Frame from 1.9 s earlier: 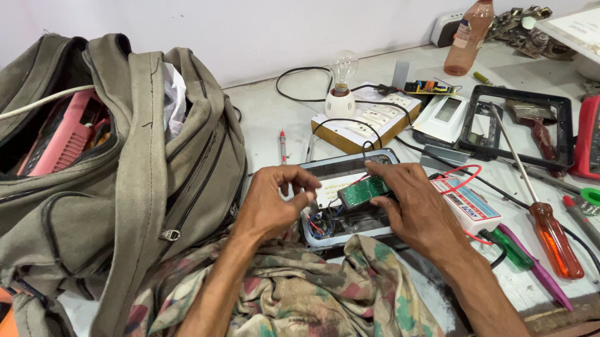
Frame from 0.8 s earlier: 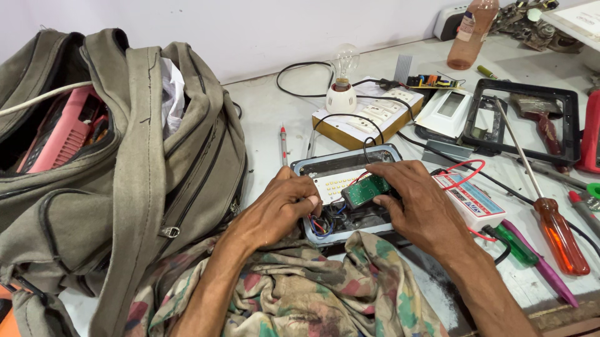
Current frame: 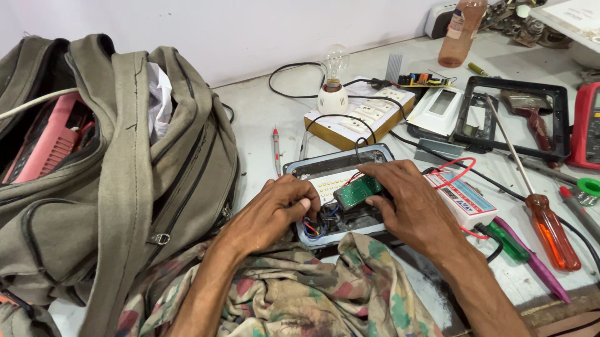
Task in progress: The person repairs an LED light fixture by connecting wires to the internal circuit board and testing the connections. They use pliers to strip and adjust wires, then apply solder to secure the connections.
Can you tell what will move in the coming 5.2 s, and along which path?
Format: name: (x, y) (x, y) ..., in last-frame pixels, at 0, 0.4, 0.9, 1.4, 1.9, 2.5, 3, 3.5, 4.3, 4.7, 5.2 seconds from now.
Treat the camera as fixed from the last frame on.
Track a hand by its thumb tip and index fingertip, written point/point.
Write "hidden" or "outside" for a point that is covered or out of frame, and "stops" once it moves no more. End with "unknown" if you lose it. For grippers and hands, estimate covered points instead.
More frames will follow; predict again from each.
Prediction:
green circuit board in black casing: (357, 193) (358, 192) (359, 192) hidden hidden (359, 224) (359, 205) (357, 218) (365, 202) stops
thin coloured wires with white sleeve: (311, 222) (312, 219) (307, 222) (312, 218) (315, 225) (322, 225) (317, 226) (317, 222) (315, 224) (324, 225) (327, 218)
left hand: (310, 204)/(312, 209) (312, 204)/(323, 201) (293, 227)/(298, 209) (310, 222)/(312, 209) (302, 228)/(312, 214) (312, 226)/(319, 215) (313, 218)/(315, 211) (306, 223)/(324, 207) (311, 216)/(324, 201) (328, 218)/(333, 204) (343, 231)/(337, 215)
right hand: (369, 202)/(363, 166) (369, 203)/(365, 166) (371, 203)/(366, 168) (339, 225)/(343, 205) (331, 236)/(338, 227) (338, 239)/(342, 229) (351, 226)/(355, 220) (334, 232)/(335, 208) (393, 187)/(375, 177) (380, 204)/(366, 175) (381, 201)/(372, 171)

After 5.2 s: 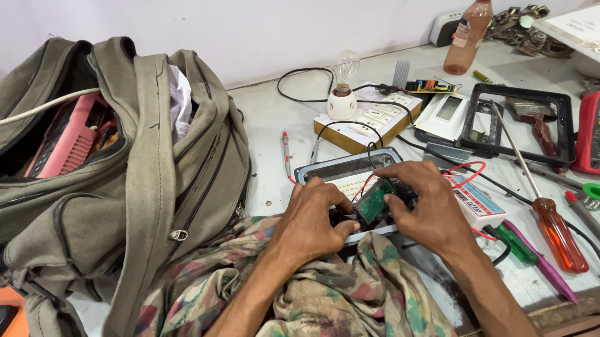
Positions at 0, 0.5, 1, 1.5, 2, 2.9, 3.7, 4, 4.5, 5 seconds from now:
green circuit board in black casing: (373, 202) (376, 201) (380, 213) (376, 214) (376, 215) (373, 217) (371, 217) (376, 212) (377, 211) (371, 210)
thin coloured wires with white sleeve: (337, 217) hidden hidden hidden (347, 221) (345, 213) (341, 217) (340, 220) (350, 217) (335, 223)
left hand: (353, 230)/(347, 214) (355, 221)/(349, 212) (344, 227)/(351, 211) (340, 228)/(345, 223) (336, 225)/(354, 190) (341, 216)/(345, 197) (344, 207)/(339, 189) (338, 205)/(340, 188) (341, 234)/(338, 225) (316, 236)/(324, 226)
right hand: (390, 201)/(381, 172) (392, 185)/(394, 162) (386, 192)/(389, 181) (372, 218)/(372, 188) (373, 227)/(365, 217) (352, 224)/(354, 204) (352, 227)/(361, 199) (361, 220)/(359, 201) (366, 220)/(364, 204) (355, 208)/(354, 194)

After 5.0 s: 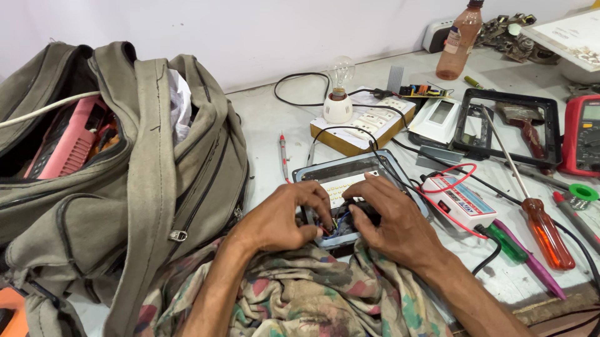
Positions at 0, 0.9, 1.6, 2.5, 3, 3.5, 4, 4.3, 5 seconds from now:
left hand: (314, 238)/(322, 228) (323, 196)/(329, 189) (322, 229)/(324, 220) (337, 230)/(338, 220) (331, 227)/(336, 217) (328, 222)/(341, 203) (304, 205)/(313, 196) (313, 227)/(320, 221) (321, 236)/(318, 229)
right hand: (352, 210)/(351, 196) (340, 235)/(343, 225) (347, 231)/(340, 219) (349, 226)/(357, 225) (366, 200)/(375, 203) (368, 203)/(379, 207) (372, 202)/(375, 195) (360, 231)/(346, 219) (368, 230)/(360, 228)

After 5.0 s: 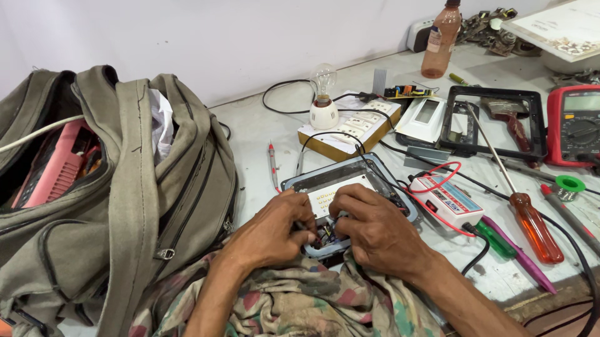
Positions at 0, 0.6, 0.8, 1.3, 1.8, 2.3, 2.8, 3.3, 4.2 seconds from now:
left hand: (310, 242)/(307, 235) (312, 229)/(318, 225) (311, 226)/(317, 221) (308, 222)/(317, 224) (305, 223)/(317, 219) (321, 236)/(320, 231) (298, 231)/(311, 191) (301, 230)/(308, 189) (303, 226)/(311, 188)
right hand: (355, 233)/(346, 231) (353, 232)/(349, 232) (354, 233)/(348, 232) (359, 213)/(343, 199) (385, 188)/(370, 171) (337, 233)/(327, 211) (336, 235)/(351, 234) (333, 242)/(331, 214) (370, 223)/(366, 226)

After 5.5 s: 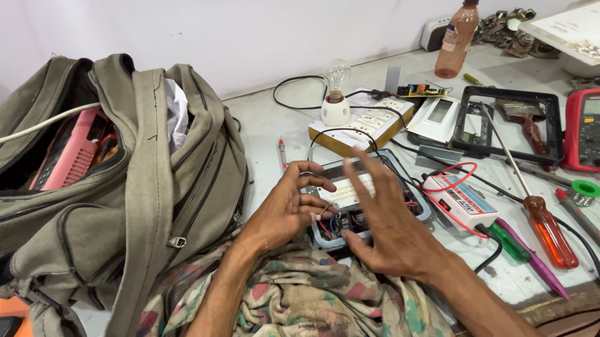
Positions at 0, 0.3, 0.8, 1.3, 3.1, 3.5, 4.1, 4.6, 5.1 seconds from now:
left hand: (312, 220)/(321, 173) (313, 221)/(323, 170) (315, 216)/(318, 174) (313, 206)/(313, 193) (303, 218)/(314, 212) (306, 222)/(319, 214) (303, 222)/(317, 213) (306, 220)/(319, 211) (310, 219)/(319, 212)
right hand: (346, 233)/(350, 171) (348, 237)/(341, 186) (347, 213)/(350, 174) (532, 289)/(578, 288) unknown

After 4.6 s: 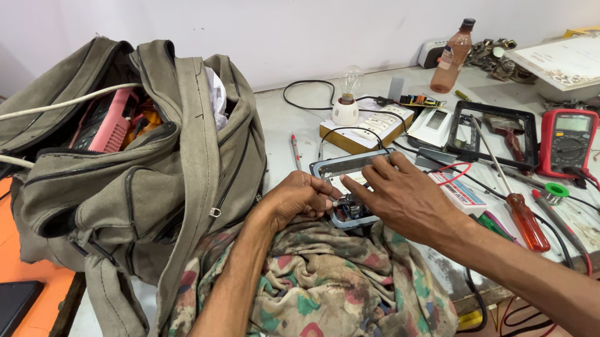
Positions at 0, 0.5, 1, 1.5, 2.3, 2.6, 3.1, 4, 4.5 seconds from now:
black metal tweezers: hidden hidden hidden hidden (353, 191) (353, 190) (354, 186) (375, 198) (377, 193)
left hand: (327, 207)/(337, 200) (330, 205)/(337, 200) (331, 204)/(338, 199) (332, 203)/(339, 198) (332, 202)/(339, 198) (332, 202)/(339, 198) (329, 204)/(338, 194) (341, 206)/(335, 204) (339, 200)/(335, 200)
right hand: (376, 196)/(346, 172) (367, 196)/(346, 172) (365, 194)/(343, 169) (368, 190)/(370, 174) (366, 185)/(381, 180) (358, 187)/(380, 182) (374, 180)/(388, 178) (393, 198)/(391, 187) (399, 204)/(398, 193)

